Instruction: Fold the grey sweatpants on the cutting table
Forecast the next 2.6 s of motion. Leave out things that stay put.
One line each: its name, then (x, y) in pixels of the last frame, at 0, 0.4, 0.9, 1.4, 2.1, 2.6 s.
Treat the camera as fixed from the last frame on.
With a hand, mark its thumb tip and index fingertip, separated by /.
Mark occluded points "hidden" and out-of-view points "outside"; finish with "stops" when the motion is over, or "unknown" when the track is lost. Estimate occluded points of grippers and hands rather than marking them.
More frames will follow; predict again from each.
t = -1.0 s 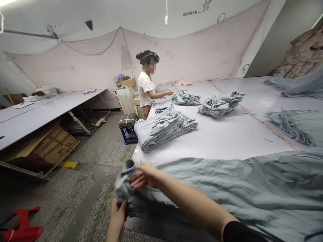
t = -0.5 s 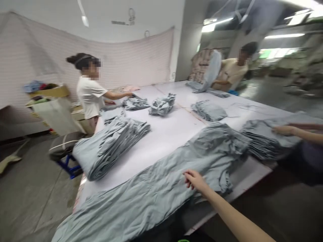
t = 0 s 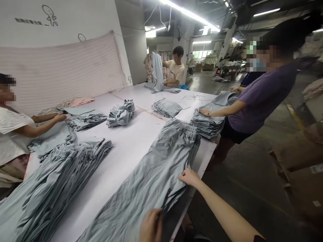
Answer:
grey sweatpants: (149, 185) (151, 183) (152, 176) (151, 181) (150, 183) (150, 186)
left hand: (164, 212)/(168, 206) (178, 189)/(179, 177) (176, 183)/(177, 180) (176, 185)/(178, 179) (179, 193)/(179, 184) (181, 190)/(180, 183)
right hand: (179, 177)/(183, 179) (181, 175)/(186, 178) (188, 132)/(190, 125) (176, 131)/(177, 123) (174, 129)/(176, 121) (174, 131)/(172, 127)

